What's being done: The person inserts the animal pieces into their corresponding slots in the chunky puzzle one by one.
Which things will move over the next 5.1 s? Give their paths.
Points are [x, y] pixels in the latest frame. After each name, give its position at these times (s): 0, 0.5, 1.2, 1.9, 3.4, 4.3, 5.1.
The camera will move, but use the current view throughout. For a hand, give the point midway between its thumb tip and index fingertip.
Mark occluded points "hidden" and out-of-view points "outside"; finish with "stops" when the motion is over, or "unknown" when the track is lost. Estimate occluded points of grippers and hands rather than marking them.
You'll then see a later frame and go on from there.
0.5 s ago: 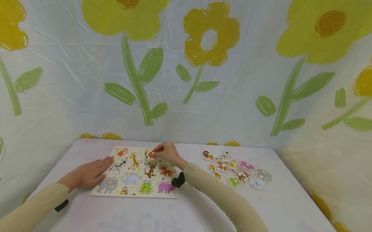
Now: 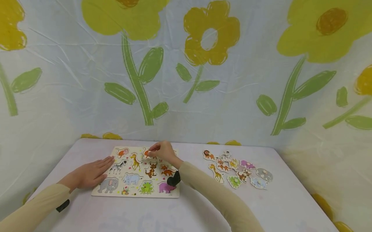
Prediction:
orange monkey puzzle piece: [146, 153] [143, 153] [135, 153] [129, 151] [122, 151] stops
right hand: [154, 153] [150, 151] [142, 152] [137, 150] [129, 150] stops

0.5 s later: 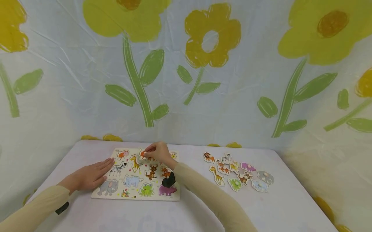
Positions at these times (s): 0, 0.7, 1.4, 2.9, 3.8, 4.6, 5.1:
orange monkey puzzle piece: [143, 155] [135, 155] [129, 153] [122, 153] stops
right hand: [150, 153] [143, 154] [137, 152] [129, 152] [127, 153] stops

